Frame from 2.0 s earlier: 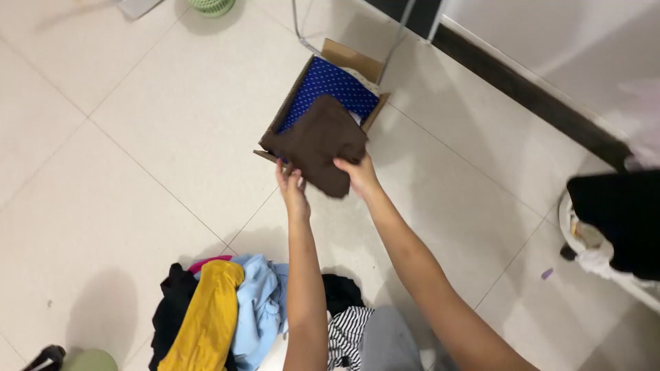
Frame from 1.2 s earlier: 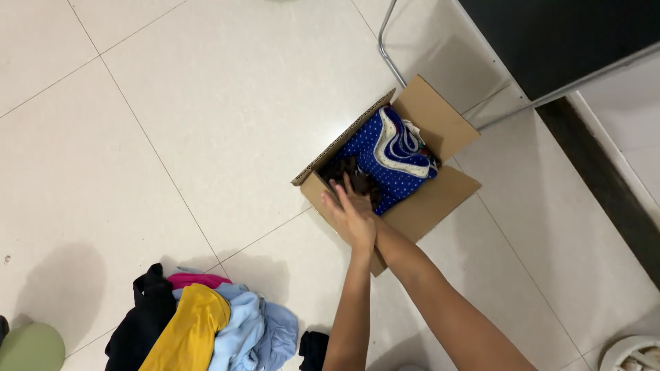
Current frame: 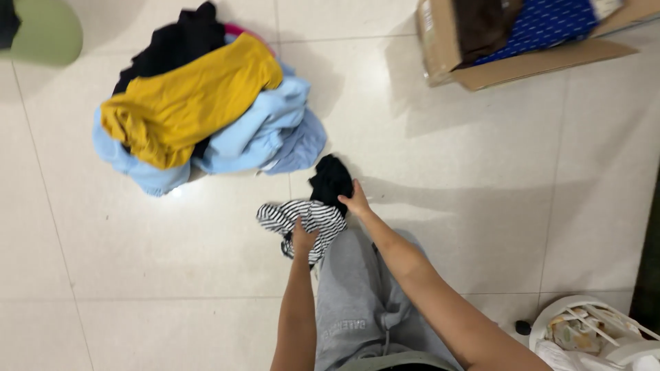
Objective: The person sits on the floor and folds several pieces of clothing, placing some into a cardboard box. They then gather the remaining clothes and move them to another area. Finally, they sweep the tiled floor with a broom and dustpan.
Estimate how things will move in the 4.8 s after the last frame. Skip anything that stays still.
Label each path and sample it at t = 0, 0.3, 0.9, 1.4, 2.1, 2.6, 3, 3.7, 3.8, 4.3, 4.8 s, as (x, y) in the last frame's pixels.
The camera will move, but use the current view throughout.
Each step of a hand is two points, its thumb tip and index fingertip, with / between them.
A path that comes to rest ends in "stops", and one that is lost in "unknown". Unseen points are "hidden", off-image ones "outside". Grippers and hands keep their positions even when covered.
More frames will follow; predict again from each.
black garment: (331, 181) (324, 191) (330, 199) (312, 241) (356, 261) (355, 268) (342, 232) (183, 105) (191, 112) stops
black-and-white striped shirt: (306, 225) (302, 228) (307, 223) (307, 223) (307, 223) (307, 223) (307, 223) (307, 223) (307, 223) (310, 217) (320, 240)
left hand: (322, 226)/(298, 209) (299, 237)/(290, 229) (280, 203)/(280, 186) (199, 241)/(200, 232) (310, 268)/(300, 235) (338, 288)/(346, 278) (304, 254)/(304, 245) (181, 174)/(135, 166) (253, 190)/(233, 183) (301, 233)/(294, 232) (313, 247)/(310, 248)
right hand: (334, 190)/(352, 170) (332, 202)/(330, 194) (371, 230)/(366, 207) (390, 267)/(393, 251) (406, 291)/(384, 265) (378, 305)/(370, 279) (376, 265)/(366, 255) (276, 140)/(283, 88) (298, 167)/(297, 140) (364, 225)/(360, 217) (323, 262)/(327, 243)

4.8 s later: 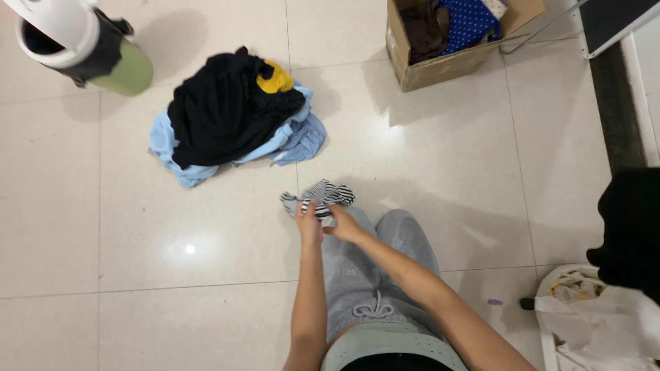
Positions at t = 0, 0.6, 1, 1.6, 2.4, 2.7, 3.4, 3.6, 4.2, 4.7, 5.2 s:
black-and-white striped shirt: (320, 199) (306, 191) (279, 214) (305, 195) (312, 182) (311, 180) (327, 231) (338, 218) (341, 208) (331, 222) (335, 218)
left hand: (313, 198)/(311, 200) (239, 171)/(230, 182) (252, 166)/(246, 175) (284, 207)/(279, 198) (235, 168)/(231, 176) (256, 168)/(253, 178) (318, 204)/(320, 201) (318, 200)/(329, 198) (319, 216)/(322, 194) (333, 211)/(339, 198) (322, 215)/(329, 197)
right hand: (324, 227)/(327, 210) (361, 162)/(364, 163) (297, 234)/(288, 218) (312, 197)/(328, 173) (391, 161)/(385, 156) (367, 192)/(377, 181) (332, 218)/(331, 210) (356, 211)/(356, 198) (371, 197)/(355, 197) (343, 214)/(331, 217) (366, 196)/(356, 195)

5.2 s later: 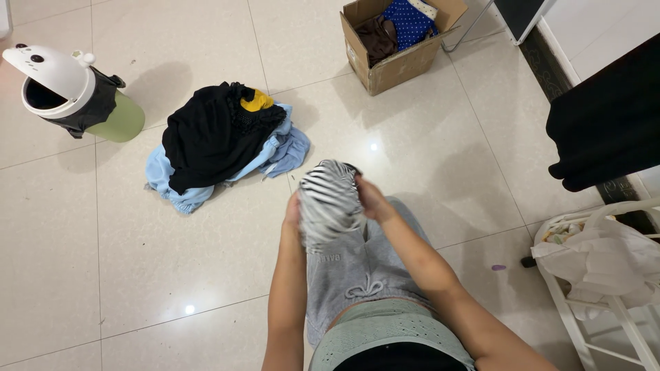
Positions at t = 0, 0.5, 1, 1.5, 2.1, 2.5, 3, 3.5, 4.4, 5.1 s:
black-and-white striped shirt: (330, 203) (312, 179) (333, 185) (324, 183) (328, 196) (338, 154) (326, 160) (301, 135) (329, 147) (342, 183)
left hand: (317, 199)/(321, 182) (243, 173)/(260, 158) (282, 222)/(267, 207) (265, 185)/(257, 186) (279, 210)/(269, 200) (269, 172)/(274, 164) (254, 161)/(248, 160) (222, 166)/(218, 157) (246, 164)/(245, 158) (269, 215)/(274, 211)
right hand: (354, 179)/(345, 181) (368, 170)/(366, 174) (393, 191)/(397, 182) (381, 155)/(386, 153) (383, 188)/(381, 185) (392, 160)/(394, 128) (412, 136)/(411, 135) (407, 131)/(411, 126) (406, 119)/(412, 108) (413, 164)/(409, 156)

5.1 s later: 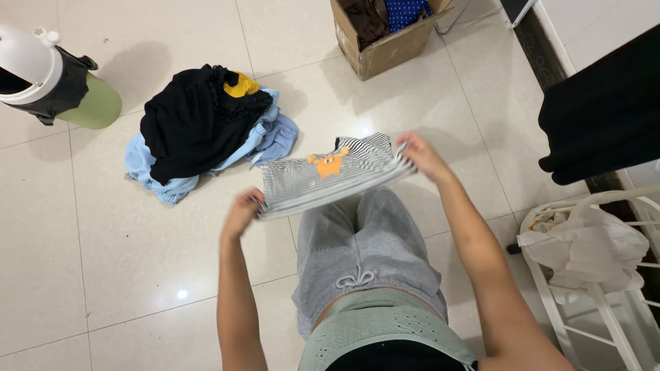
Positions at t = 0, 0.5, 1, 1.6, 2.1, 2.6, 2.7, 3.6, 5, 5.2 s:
black-and-white striped shirt: (332, 173) (350, 234) (343, 232) (322, 178) (310, 192) (329, 193) (330, 181) (342, 174) (320, 130) (344, 130)
cardboard box: (388, 33) (388, 33) (388, 33) (388, 33) (388, 33) (388, 33) (388, 33) (388, 33) (395, 111) (401, 118)
left hand: (257, 206)/(262, 202) (294, 242)/(290, 252) (283, 220)/(286, 221) (247, 189)/(243, 171) (218, 184)/(226, 180) (306, 177)/(307, 162) (332, 186)/(324, 166) (307, 148)/(324, 149) (324, 120)/(312, 117) (355, 125)/(336, 120)
right hand: (404, 153)/(400, 145) (400, 217)/(405, 220) (385, 187)/(388, 186) (394, 170)/(392, 148) (388, 156)/(388, 158) (337, 171)/(328, 166) (337, 187)/(327, 172) (358, 147)/(355, 145) (417, 152)/(424, 145) (394, 143)/(407, 119)

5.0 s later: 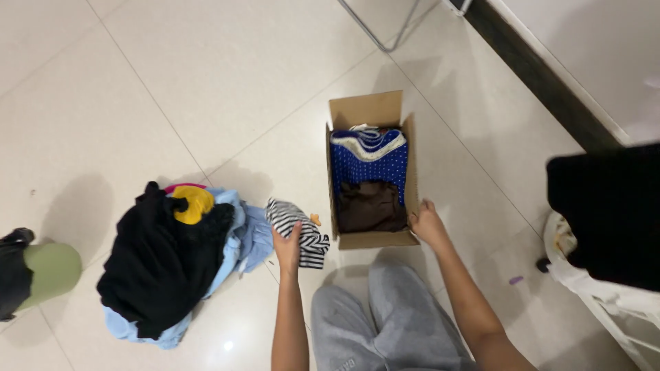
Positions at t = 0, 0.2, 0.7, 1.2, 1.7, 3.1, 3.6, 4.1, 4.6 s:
black-and-white striped shirt: (299, 233) (324, 222) (342, 199) (341, 198) (339, 199) (342, 244) (357, 267) (351, 261) (334, 251)
cardboard box: (371, 177) (382, 191) (382, 197) (379, 196) (377, 199) (375, 196) (373, 193) (372, 192) (373, 199)
left hand: (299, 223)/(284, 218) (334, 216)/(311, 210) (368, 211)/(354, 189) (365, 208)/(352, 182) (363, 206)/(346, 184) (341, 261)/(342, 226) (362, 242)/(335, 229) (357, 239)/(341, 231) (374, 248)/(363, 222)
right hand: (411, 212)/(416, 198) (384, 219)/(389, 193) (369, 178)/(361, 154) (391, 181)/(390, 172) (363, 151)/(354, 137) (397, 225)/(381, 199) (397, 217)/(375, 212) (370, 221)/(372, 216) (388, 258)/(380, 229)

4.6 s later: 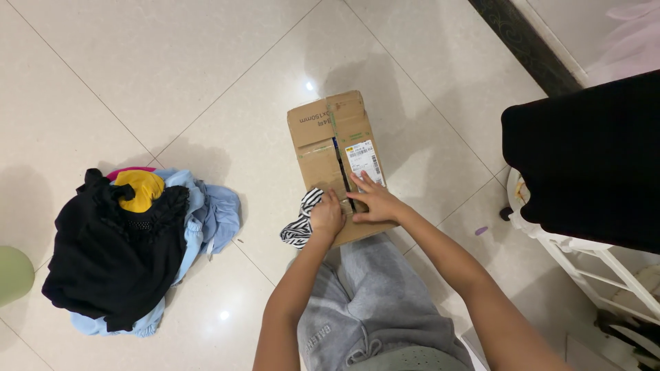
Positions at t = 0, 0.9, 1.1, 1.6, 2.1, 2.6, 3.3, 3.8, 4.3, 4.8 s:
black-and-white striped shirt: (302, 222) (309, 219) (305, 222) (303, 225) (303, 222) (304, 229) (306, 233) (332, 250) (361, 193) (407, 212)
cardboard box: (337, 165) (335, 169) (331, 169) (331, 172) (329, 168) (329, 165) (331, 165) (333, 165) (426, 144) (455, 176)
left hand: (343, 214)/(330, 189) (351, 218)/(356, 212) (348, 222)/(349, 214) (343, 224)/(343, 217) (321, 225)/(321, 218) (312, 220)/(311, 217) (318, 228)/(316, 219) (329, 229)/(309, 223) (382, 180)/(366, 157) (408, 201)/(407, 179)
right hand: (356, 223)/(347, 195) (386, 230)/(360, 202) (384, 227)/(363, 197) (376, 226)/(357, 203) (375, 217)/(358, 210) (363, 201)/(354, 189) (328, 202)/(332, 180) (365, 193)/(391, 170) (418, 202)/(417, 199) (439, 209)/(445, 187)

